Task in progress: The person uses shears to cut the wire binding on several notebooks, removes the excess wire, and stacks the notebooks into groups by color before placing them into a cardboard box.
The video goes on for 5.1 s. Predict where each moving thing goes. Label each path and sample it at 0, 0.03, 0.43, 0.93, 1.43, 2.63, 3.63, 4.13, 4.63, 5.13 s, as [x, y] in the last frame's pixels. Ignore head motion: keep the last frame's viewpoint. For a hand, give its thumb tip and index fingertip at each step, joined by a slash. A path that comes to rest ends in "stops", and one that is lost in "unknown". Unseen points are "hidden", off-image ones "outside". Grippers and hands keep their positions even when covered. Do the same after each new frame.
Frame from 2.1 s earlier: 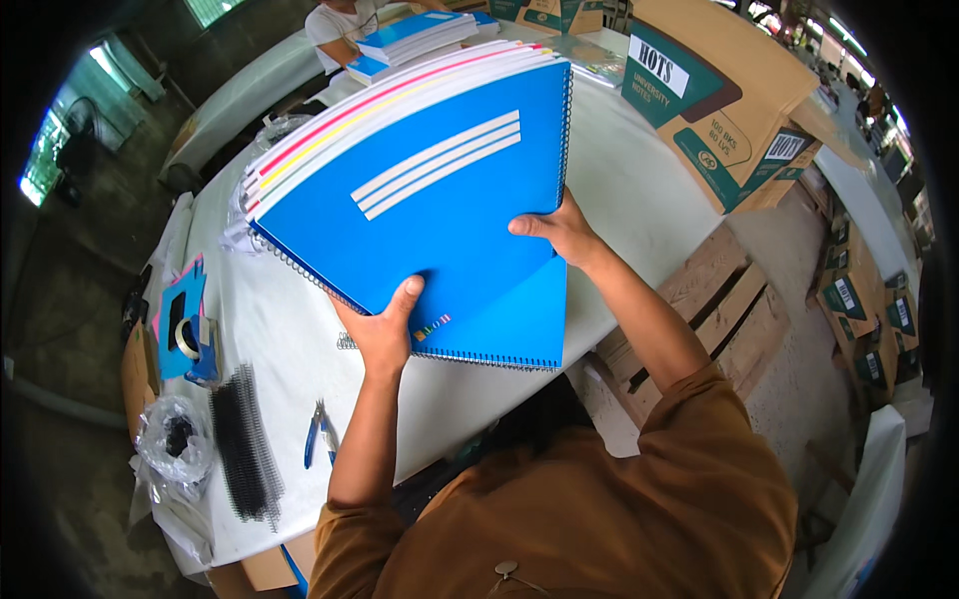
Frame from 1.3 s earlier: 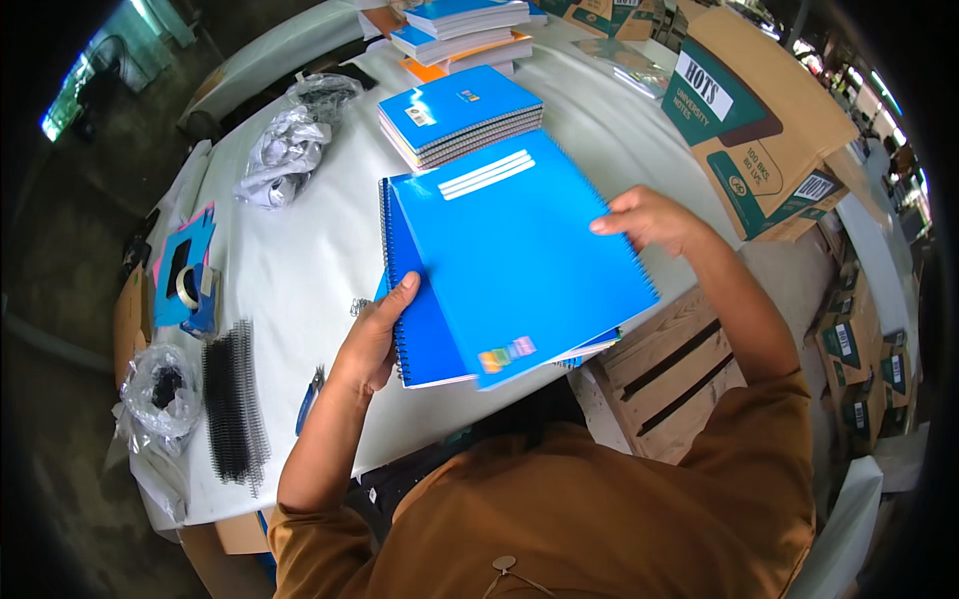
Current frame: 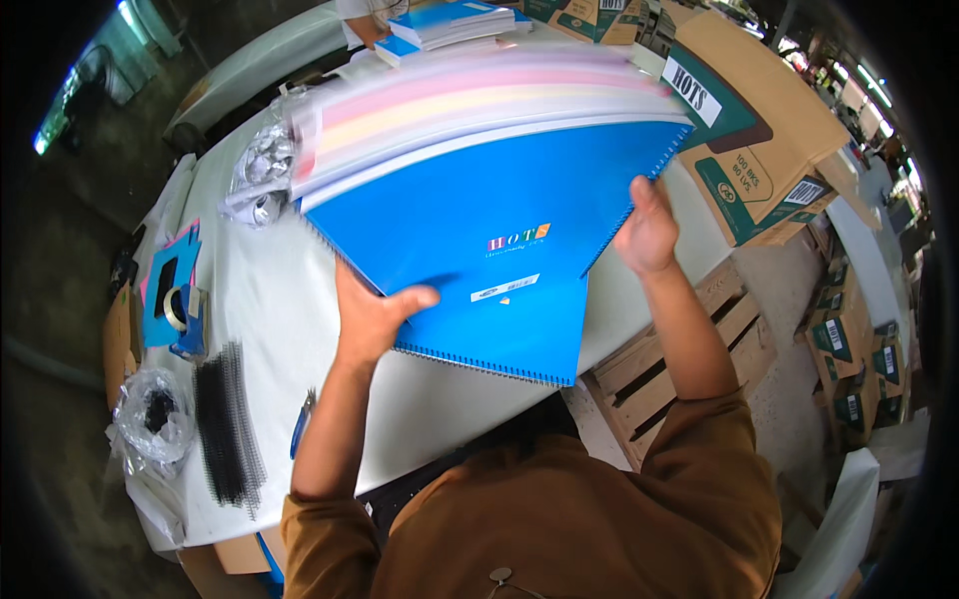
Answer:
bundle of blue spiral notebooks: [487, 187] [482, 188] [472, 194] [434, 11] [436, 108] [317, 240] stops
blue-handled wire shears: [303, 421] [303, 421] [303, 421] hidden hidden [391, 393] [375, 381] [374, 378] [368, 380] [361, 378]
left hand: [439, 293]/[392, 230] [438, 298]/[390, 234] [450, 321]/[421, 285] [412, 53]/[406, 71] [390, 126]/[369, 169] [401, 373]/[433, 358] [378, 345]/[417, 358] [371, 344]/[420, 350] [366, 344]/[416, 353] [360, 344]/[413, 353]
right hand: [635, 185]/[606, 138] [626, 191]/[597, 146] [530, 277]/[534, 230] [504, 21]/[508, 32] [485, 95]/[511, 101] [374, 327]/[375, 315] [364, 320]/[363, 309] [359, 323]/[361, 311] [357, 326]/[358, 311] [354, 326]/[352, 312]

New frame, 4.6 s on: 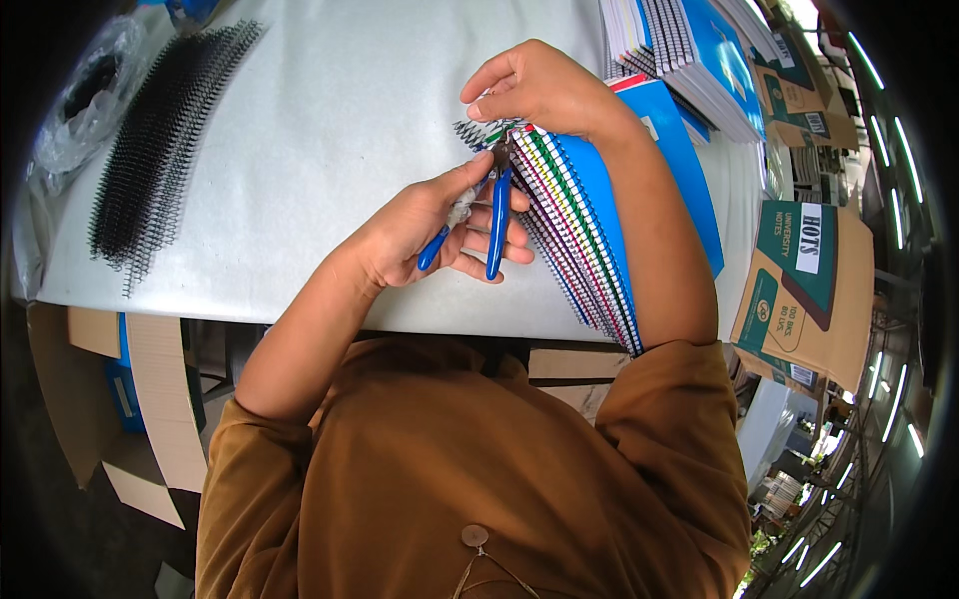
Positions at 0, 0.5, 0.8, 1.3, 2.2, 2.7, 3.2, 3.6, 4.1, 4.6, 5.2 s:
blue-handled wire shears: [482, 207] [493, 204] [493, 206] [489, 209] [474, 209] [486, 180] [468, 208] [456, 204] [476, 179] [461, 200] [302, 150]
bunch of black wire offcuts: hidden [501, 122] [501, 121] [503, 86] hidden hidden hidden hidden hidden hidden [350, 143]
left hand: [481, 150]/[524, 209] [489, 148]/[536, 212] [493, 155]/[530, 220] [483, 161]/[526, 220] [464, 154]/[520, 213] [497, 179]/[483, 197] [476, 163]/[488, 217] [453, 147]/[506, 204] [483, 176]/[479, 210] [462, 135]/[512, 200] [297, 104]/[384, 83]
right hand: [470, 117]/[472, 100] [469, 115]/[468, 96] [468, 115]/[466, 97] [465, 88]/[460, 69] [531, 186]/[543, 107] [540, 163]/[551, 101] [534, 167]/[551, 106] [534, 169]/[551, 106] [535, 170]/[552, 107] [529, 170]/[550, 104] [337, 101]/[315, 62]

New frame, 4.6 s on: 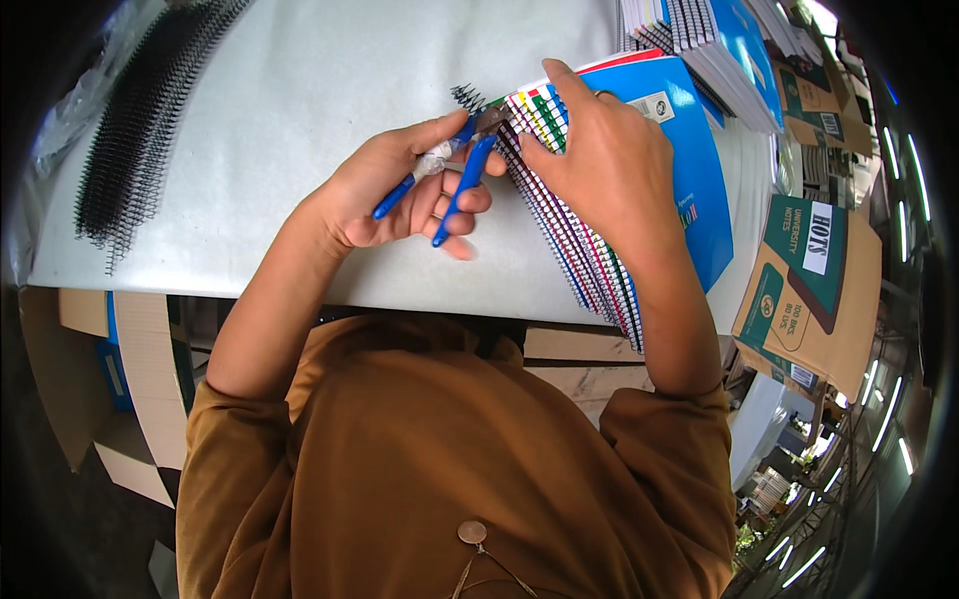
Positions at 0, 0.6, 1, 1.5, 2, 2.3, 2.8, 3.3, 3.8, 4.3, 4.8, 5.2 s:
bundle of blue spiral notebooks: [679, 172] [679, 172] [679, 172] [641, 187] [678, 209] [837, 316] [701, 173] [814, 330] [715, 187] [707, 353] [852, 71] [749, 15]
blue-handled wire shears: [454, 168] [288, 114] stops
left hand: [457, 98]/[511, 169] [280, 66]/[374, 43] unknown
right hand: [531, 139]/[557, 70] [312, 55]/[291, 17] unknown

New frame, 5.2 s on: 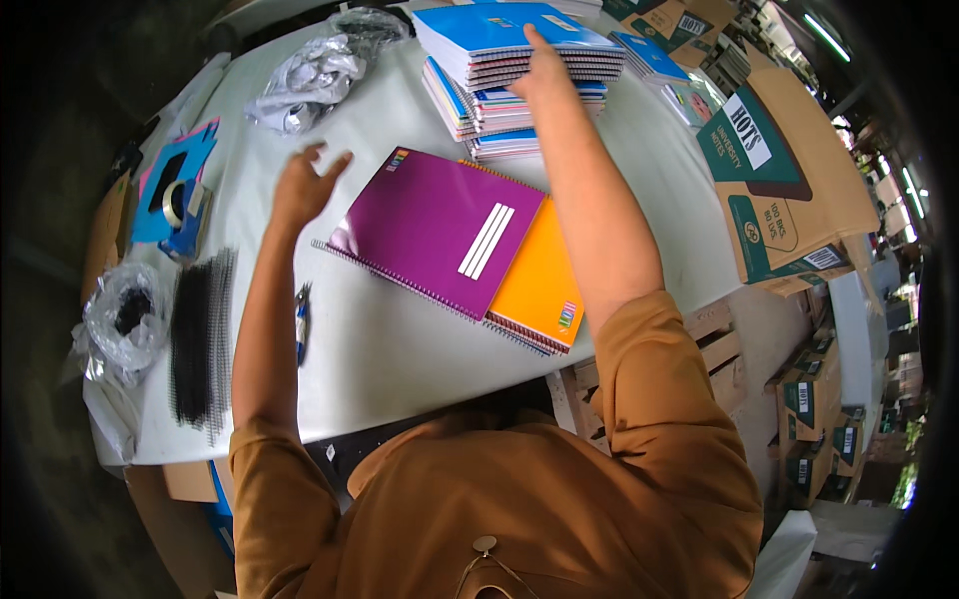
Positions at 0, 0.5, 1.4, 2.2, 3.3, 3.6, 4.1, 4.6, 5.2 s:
bundle of blue spiral notebooks: [509, 42] [529, 74] stops
purple spiral notebook: [437, 229] [492, 246] [462, 250] stops
blue-handled wire shears: [301, 319] [301, 319] [296, 308] [417, 345] [415, 341] [419, 335] [409, 330] stops
left hand: [347, 156]/[319, 143] [416, 203]/[408, 201] [312, 320]/[271, 306] [406, 323]/[443, 322] [405, 313]/[445, 330] [403, 308]/[442, 322] [393, 299]/[440, 314] [401, 310]/[440, 330] [395, 299]/[440, 320]
right hand: [522, 29]/[528, 47] [615, 276]/[614, 262] [491, 279]/[517, 223] [396, 288]/[400, 282] [388, 281]/[394, 275] [386, 281]/[393, 275] [383, 281]/[387, 274] [379, 280]/[384, 272] [376, 276]/[377, 268]

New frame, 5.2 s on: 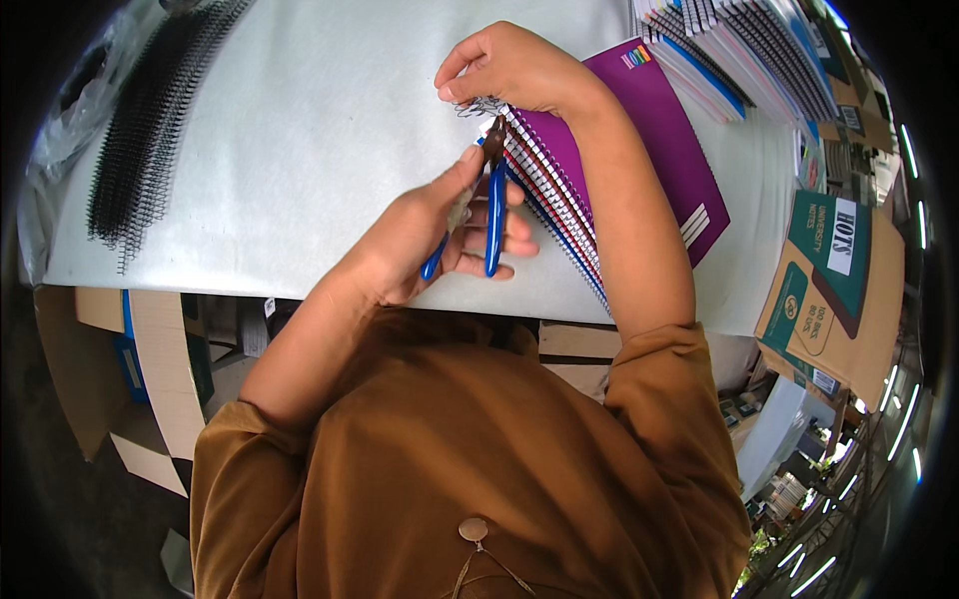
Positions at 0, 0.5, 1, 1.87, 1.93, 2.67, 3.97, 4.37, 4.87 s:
blue-handled wire shears: [479, 195] [479, 176] [472, 180] [455, 196] [451, 194] [471, 166] [447, 162] [245, 128] [245, 128]
bunch of black wire offcuts: [477, 106] [473, 105] [558, 14] hidden hidden hidden hidden [336, 140] hidden
left hand: [472, 144]/[517, 203] [454, 123]/[500, 182] [479, 139]/[484, 199] [442, 138]/[505, 197] [441, 138]/[502, 199] [477, 170]/[449, 199] [423, 180]/[398, 144] [277, 120]/[339, 94] unknown
right hand: [444, 96]/[445, 87] [442, 93]/[444, 83] outside [525, 162]/[520, 83] [523, 162]/[519, 83] [522, 162]/[529, 84] [514, 162]/[534, 75] [281, 129]/[282, 83] [575, 24]/outside

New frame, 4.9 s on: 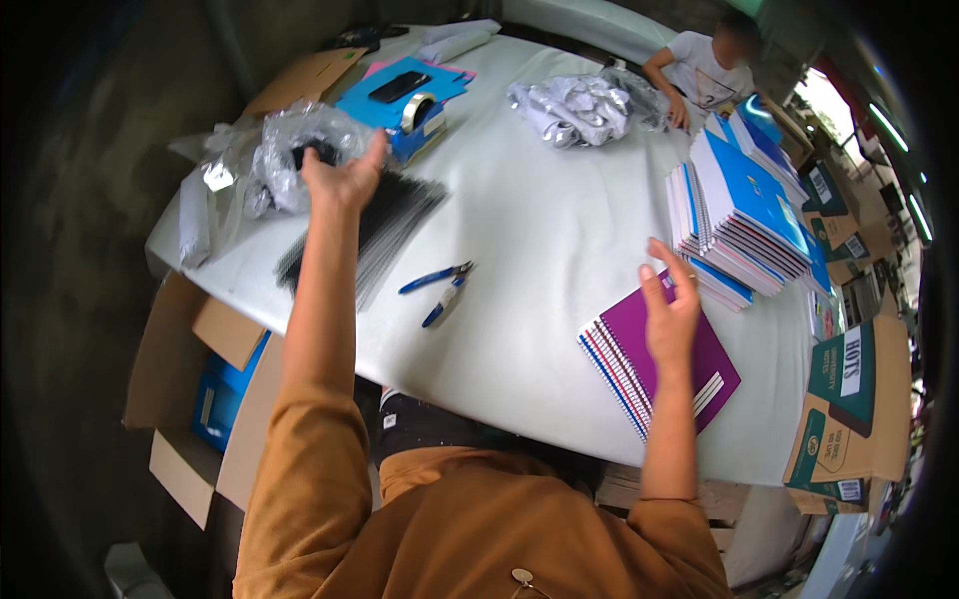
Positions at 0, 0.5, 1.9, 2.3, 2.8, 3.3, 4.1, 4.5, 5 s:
purple spiral notebook: [674, 347] [667, 387] hidden hidden hidden hidden hidden hidden hidden
stack of spiral notebooks with orange cover: [622, 374] [625, 400] [758, 252] [794, 208] [786, 203] stops
left hand: [321, 146]/[365, 150] [594, 454]/[626, 430] [682, 328]/[673, 272] [785, 187]/[753, 186] [720, 166]/[688, 183] [712, 163]/[706, 186] [706, 154]/[698, 177] [712, 173]/[717, 193] [695, 281]/[684, 241]
right hand: [647, 269]/[656, 249] [664, 318]/[665, 337] [744, 349]/[774, 313] [827, 223]/[823, 219] [797, 298]/[797, 300] [770, 273]/[780, 280] [768, 273]/[776, 275] [775, 281]/[781, 282] [784, 304]/[791, 305]

